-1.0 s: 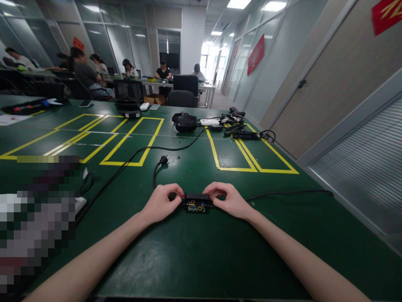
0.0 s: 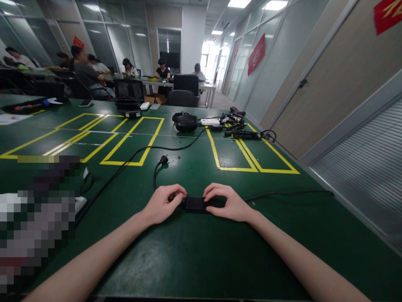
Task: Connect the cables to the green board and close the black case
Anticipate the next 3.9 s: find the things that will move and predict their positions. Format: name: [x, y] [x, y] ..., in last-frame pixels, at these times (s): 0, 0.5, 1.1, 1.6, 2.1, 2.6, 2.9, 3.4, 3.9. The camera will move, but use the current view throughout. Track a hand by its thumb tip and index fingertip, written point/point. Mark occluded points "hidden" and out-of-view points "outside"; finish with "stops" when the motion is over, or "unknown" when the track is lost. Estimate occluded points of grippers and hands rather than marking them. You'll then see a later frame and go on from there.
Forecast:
black case lid: [195, 203] [197, 202] [197, 203] [197, 204] [195, 201] [194, 202] [195, 202] [223, 174] hidden
black case base: [196, 211] [197, 210] [197, 209] [197, 210] [198, 208] [196, 207] [195, 206] [222, 179] hidden
short black cord with plug: [155, 173] [155, 173] [154, 174] [153, 175] [150, 178] [147, 179] [146, 179] [176, 165] hidden
long black cable: [289, 193] [288, 193] [290, 197] [290, 197] [286, 191] [286, 192] [286, 191] [297, 189] hidden
left hand: [182, 195]/[186, 199] [190, 213]/[191, 201] [194, 211]/[192, 205] [197, 211]/[192, 206] [197, 208]/[194, 204] [197, 210]/[191, 206] [197, 210]/[192, 205] [189, 195]/[193, 181] [193, 208]/[194, 212]
right hand: [207, 209]/[205, 205] [205, 213]/[200, 201] [200, 211]/[196, 202] [200, 213]/[193, 201] [203, 210]/[192, 199] [201, 209]/[195, 201] [200, 207]/[195, 202] [218, 186]/[211, 172] unknown

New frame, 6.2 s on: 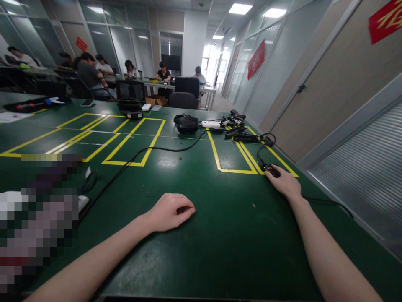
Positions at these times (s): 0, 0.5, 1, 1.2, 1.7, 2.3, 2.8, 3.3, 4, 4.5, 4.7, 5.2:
green circuit board: hidden hidden [268, 171] [246, 174] [200, 212] [199, 213] [199, 212] [198, 210] [197, 211] [196, 213] [196, 208] [196, 207]
black case lid: hidden hidden [262, 170] [239, 173] [227, 180] [196, 197] stops
black case base: hidden hidden [260, 173] [237, 177] [200, 224] stops
short black cord with plug: hidden hidden [259, 152] [246, 154] [172, 169] [170, 170] [169, 171] [169, 171] [169, 172] [164, 174] [162, 173] [157, 174]
long black cable: hidden hidden [325, 200] [309, 194] [285, 197] [284, 199] [285, 199] [285, 198] [286, 198] [285, 197] stops
left hand: [193, 211]/[194, 214] [193, 210]/[194, 214] [193, 211]/[193, 215] [193, 210]/[193, 215] [194, 224]/[190, 210] [185, 216]/[186, 214] [183, 210]/[185, 209] [186, 208]/[187, 207] [186, 210]/[186, 212] [187, 211]/[187, 213] [187, 207]/[187, 209] [186, 208]/[187, 208]

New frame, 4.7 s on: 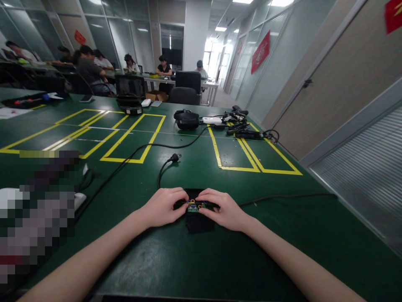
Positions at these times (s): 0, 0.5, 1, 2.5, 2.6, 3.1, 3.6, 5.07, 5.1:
green circuit board: [195, 206] [196, 205] [195, 203] [196, 216] [196, 216] [196, 214] [194, 209] [196, 212] [197, 212]
black case base: [200, 224] [200, 224] [200, 224] [200, 224] [200, 224] [197, 219] stops
short black cord with plug: [161, 170] [156, 172] [155, 171] [156, 175] [157, 175] [155, 175] [154, 173] [152, 177] [152, 177]
left hand: [186, 205]/[187, 207] [185, 206]/[187, 205] [185, 203]/[186, 203] [181, 216]/[176, 219] [181, 216]/[176, 219] [180, 213]/[176, 218] [181, 206]/[177, 211] [187, 212]/[181, 213] [187, 212]/[181, 213]
right hand: [199, 210]/[194, 204] [198, 214]/[192, 197] [198, 210]/[194, 196] [209, 214]/[213, 221] [209, 214]/[213, 220] [208, 212]/[210, 218] [208, 209]/[208, 209] [209, 221]/[215, 217] [208, 221]/[215, 217]

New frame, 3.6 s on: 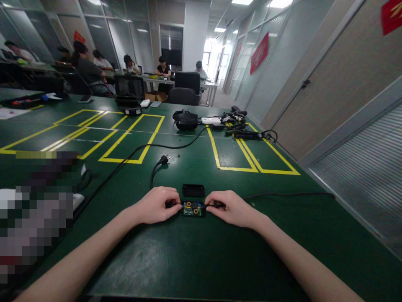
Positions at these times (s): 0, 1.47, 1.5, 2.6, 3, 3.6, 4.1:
black case lid: [193, 190] [193, 190] [193, 190] [195, 193] [195, 195] [195, 196] [195, 205]
left hand: [179, 207]/[175, 211] [185, 212]/[179, 214] [185, 212]/[179, 214] [186, 218]/[188, 198] [186, 217]/[188, 194] [185, 218]/[190, 193] [187, 213]/[185, 207]
right hand: [207, 209]/[207, 209] [207, 221]/[213, 217] [207, 221]/[213, 217] [203, 198]/[200, 190] [203, 201]/[201, 191] [202, 202]/[201, 196] [204, 221]/[200, 203]

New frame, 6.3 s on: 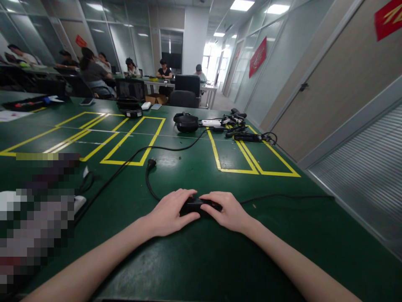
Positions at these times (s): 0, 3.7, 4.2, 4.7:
green circuit board: hidden [284, 170] [272, 172] [213, 191]
black case lid: [195, 204] [277, 169] [265, 170] [206, 191]
black case base: [195, 210] [273, 173] [264, 174] [206, 201]
short black cord with plug: [148, 180] [265, 151] [262, 152] [213, 163]
long black cable: [288, 195] [338, 210] [332, 208] [294, 197]
left hand: [197, 214]/[197, 198] [194, 212]/[175, 221] [194, 214]/[175, 221] [193, 210]/[185, 213]
right hand: [201, 206]/[198, 204] [275, 167]/[287, 164] [264, 173]/[267, 170] [213, 198]/[207, 189]

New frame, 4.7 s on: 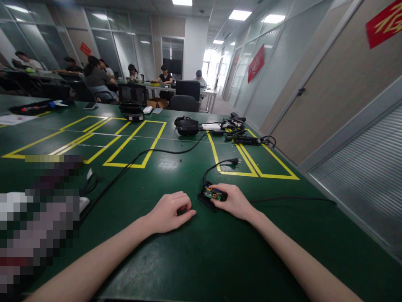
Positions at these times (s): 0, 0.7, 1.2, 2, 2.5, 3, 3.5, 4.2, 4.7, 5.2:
green circuit board: [213, 194] [200, 215] [198, 215] [197, 208] [198, 208] [198, 202] [199, 220] [195, 210] [197, 205] [197, 206]
black case lid: [206, 192] [197, 194] stops
black case base: [207, 202] [198, 226] [198, 226] [198, 226] [198, 226] [198, 226] [198, 226] [195, 215] [197, 211] [198, 212]
short black cord with plug: [214, 166] [162, 177] [161, 176] [157, 175] [158, 174] [157, 174] [159, 177] [154, 176] [156, 174] [157, 174]
left hand: [194, 212]/[186, 214] [194, 227]/[196, 207] [188, 212]/[193, 206] [188, 206]/[189, 194] [188, 207]/[190, 194] [185, 202]/[182, 201] [180, 217]/[175, 219] [179, 208]/[174, 212] [182, 205]/[179, 206] [183, 203]/[186, 204]
right hand: [213, 200]/[207, 191] [200, 223]/[196, 213] [201, 223]/[197, 205] [201, 214]/[197, 196] [204, 213]/[202, 202] [209, 201]/[214, 206] [211, 217]/[219, 221] [206, 208]/[210, 213] [209, 201]/[210, 207] [209, 201]/[215, 210]

